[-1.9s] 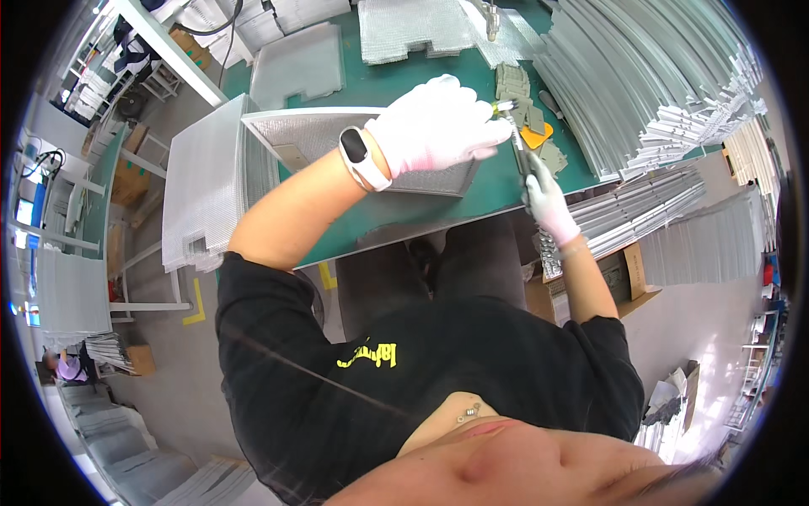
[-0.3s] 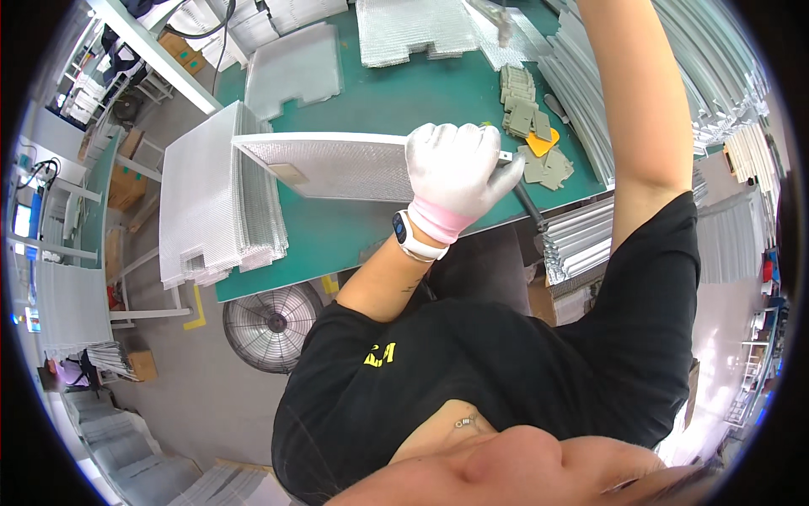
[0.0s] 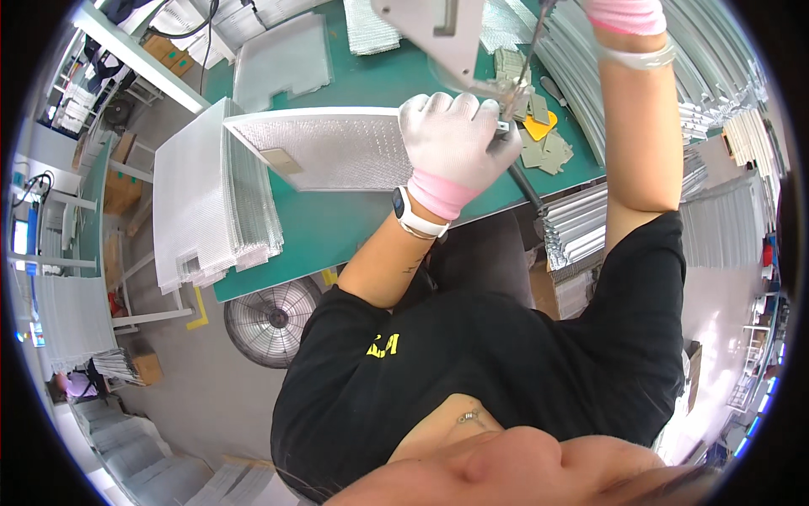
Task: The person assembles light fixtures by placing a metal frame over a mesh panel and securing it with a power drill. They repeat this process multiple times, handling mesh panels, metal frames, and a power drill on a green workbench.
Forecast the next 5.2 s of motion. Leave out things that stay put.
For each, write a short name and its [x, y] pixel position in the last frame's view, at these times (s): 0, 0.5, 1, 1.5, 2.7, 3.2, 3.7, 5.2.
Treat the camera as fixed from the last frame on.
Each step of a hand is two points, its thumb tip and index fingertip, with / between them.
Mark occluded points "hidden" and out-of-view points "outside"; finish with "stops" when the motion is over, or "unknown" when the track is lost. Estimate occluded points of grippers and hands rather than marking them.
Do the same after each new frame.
framed mesh panel: [354, 149] [354, 145] [315, 168] hidden [429, 242] [487, 268] [523, 272] [396, 196]
power drill with guide mount: [544, 10] [537, 15] [480, 39] [472, 122] [499, 21] [524, 102] [499, 87] hidden
left hand: [502, 124]/[493, 122] [501, 120]/[504, 110] [501, 132]/[504, 123] [500, 132]/[491, 130] [414, 196]/[401, 181] [466, 260]/[450, 253] [485, 268]/[485, 240] [406, 120]/[381, 107]

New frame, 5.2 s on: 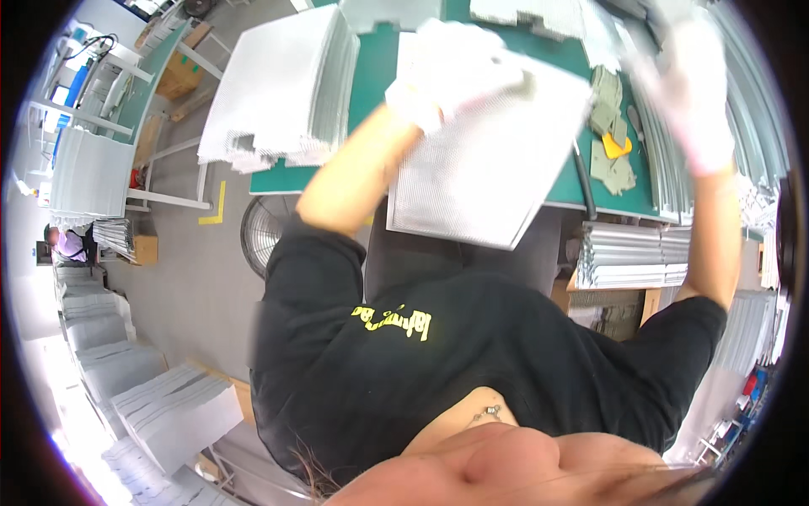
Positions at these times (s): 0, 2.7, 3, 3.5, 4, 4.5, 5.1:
notched mesh sheet: hidden [210, 45] [366, 39] [433, 125] [445, 130] stops
notched mesh sheet: [389, 13] [389, 13] [389, 13] [389, 13] outside outside [425, 112]
left hand: [518, 81]/[497, 63] [162, 82]/[174, 85] [352, 160]/[319, 108] [432, 155]/[421, 118] [436, 155]/[422, 117] [420, 138]/[405, 113] [359, 166]/[338, 137]
right hand: [621, 82]/[634, 37] [666, 181]/[668, 163] [608, 161]/[613, 140] [482, 110]/[481, 84] [428, 3]/outside outside [546, 159]/[540, 111]

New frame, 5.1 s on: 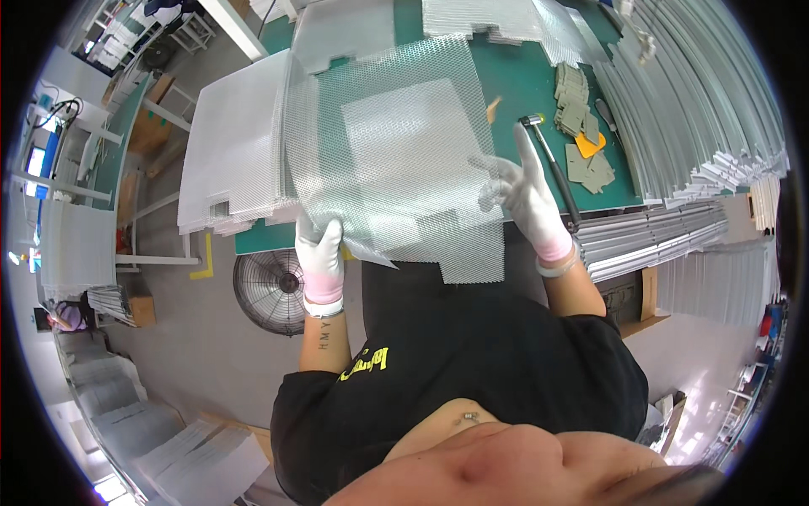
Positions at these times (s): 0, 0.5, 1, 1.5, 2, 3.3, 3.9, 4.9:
notched mesh sheet: [394, 152] [411, 178] [414, 172] [390, 165] [417, 153] [416, 160] [426, 153] [426, 153]
notched mesh sheet: [480, 16] [480, 16] [480, 16] hidden hidden hidden [478, 9] [433, 73]
left hand: [339, 218]/[313, 191] [354, 240]/[331, 212] [359, 242]/[336, 213] [334, 225]/[318, 206] [356, 207]/[344, 191] [395, 197]/[350, 167] [390, 186]/[370, 152] [373, 170]/[356, 146]
right hand: [522, 183]/[509, 130] [523, 151]/[508, 146] [533, 169]/[523, 158] [562, 354]/[564, 346] [548, 244]/[539, 207] [474, 188]/[484, 156] [516, 26]/[533, 22] [530, 117]/[533, 92]

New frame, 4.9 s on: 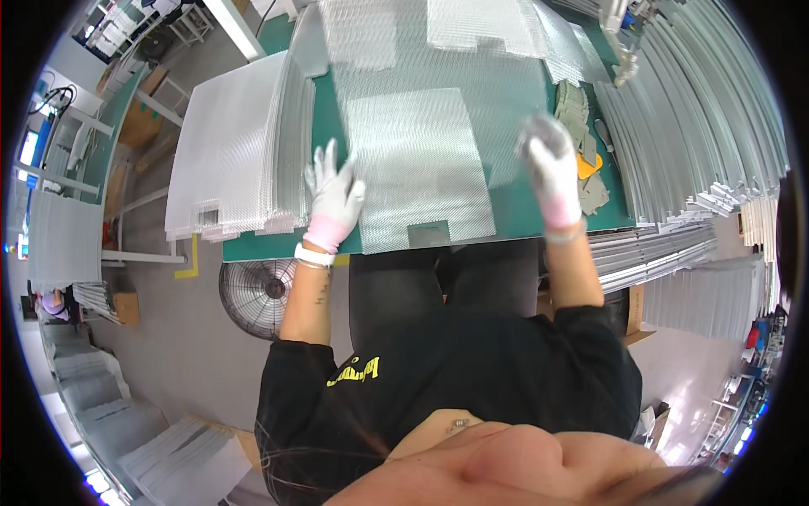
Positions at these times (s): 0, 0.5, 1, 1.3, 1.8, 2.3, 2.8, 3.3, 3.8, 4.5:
notched mesh sheet: [436, 89] [414, 160] [416, 167] [414, 167] [408, 168] [408, 168] [408, 168] [408, 168] [408, 168] hidden
notched mesh sheet: [348, 32] [348, 32] [348, 32] [348, 32] [338, 33] [335, 32] [331, 33] [334, 14] [404, 157] [417, 166]
left hand: [367, 183]/[350, 156] [382, 207]/[334, 170] [385, 208]/[349, 174] [380, 208]/[353, 172] [388, 207]/[374, 174] [391, 206]/[375, 174] unknown
right hand: [530, 139]/[534, 113] [481, 207]/[486, 178] [475, 209]/[481, 182] [475, 198]/[479, 181] [377, 54]/[387, 47] [365, 60]/[385, 44] [349, 25]/outside outside [495, 203]/[496, 178] [477, 215]/[480, 193]

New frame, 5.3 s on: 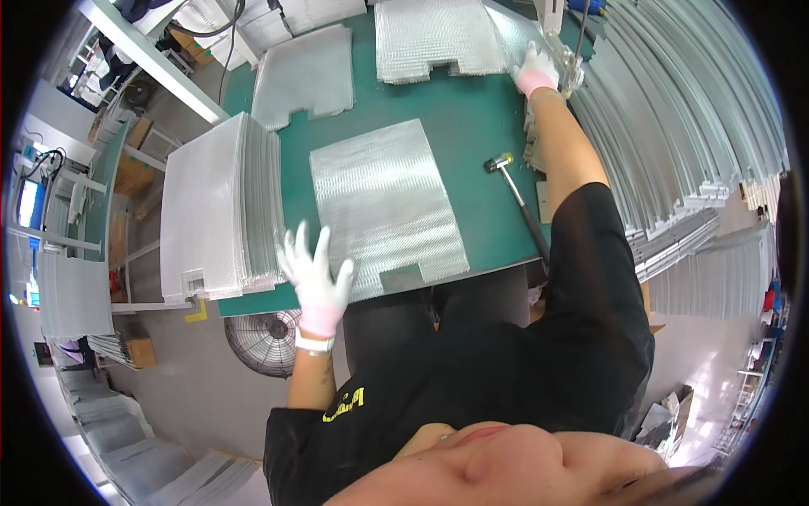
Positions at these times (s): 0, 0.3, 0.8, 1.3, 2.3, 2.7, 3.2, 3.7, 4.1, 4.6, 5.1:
notched mesh sheet: [521, 35] [510, 47] [437, 23] [372, 181] [382, 209] [388, 208] [392, 230] [392, 230] [392, 237] [389, 244] [389, 246]
olive plastic latch plate: hidden hidden hidden hidden hidden hidden [539, 122] [419, 336] [421, 308] stops
left hand: [351, 263]/[327, 230] [333, 284]/[312, 255] [399, 247]/[400, 203] [329, 271]/[294, 246] [365, 254]/[334, 223] [362, 256]/[343, 218] [382, 307]/[363, 275] [390, 310]/[403, 306] [394, 304]/[401, 300] [386, 307]/[411, 291] [410, 306]/[421, 307]
right hand: [516, 63]/[531, 43] [546, 15]/[551, 10] [501, 74]/[500, 47] [452, 245]/[475, 183] [440, 243]/[451, 205] [463, 221]/[468, 198] [536, 146]/[540, 124] [442, 320]/[433, 315] [440, 301]/[439, 297] [433, 301]/[438, 296] [447, 285]/[444, 295]

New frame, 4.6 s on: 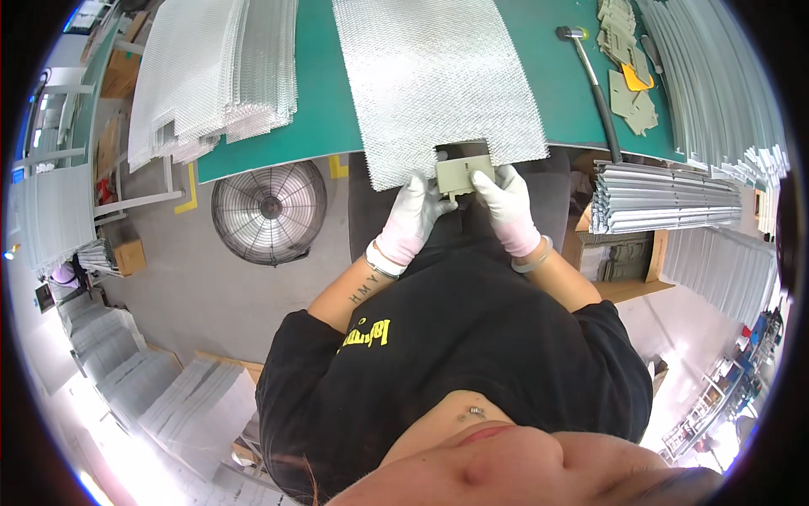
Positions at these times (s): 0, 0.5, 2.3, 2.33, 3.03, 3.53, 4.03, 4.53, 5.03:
notched mesh sheet: [436, 82] [435, 85] [479, 108] [479, 108] [467, 42] stops
olive plastic latch plate: [464, 175] [457, 179] [518, 189] [517, 186] [459, 103] stops
long metal frame strip: hidden hidden hidden hidden [665, 195] [648, 192] [496, 164] [489, 268] [512, 268]
left hand: [415, 170]/[444, 158] [443, 177]/[454, 181] [503, 171]/[520, 129] [501, 170]/[519, 128] [495, 213]/[503, 198] [475, 199]/[481, 195] [410, 164]/[439, 136] [248, 199]/[321, 195] [379, 152]/[327, 118]
right hand: [473, 173]/[475, 171] [492, 156]/[484, 171] [522, 167]/[512, 163] [518, 164]/[506, 161] [612, 188]/[609, 179] [579, 196]/[580, 194] [566, 197]/[549, 177] [739, 252]/[733, 245] [548, 46]/[543, 39]

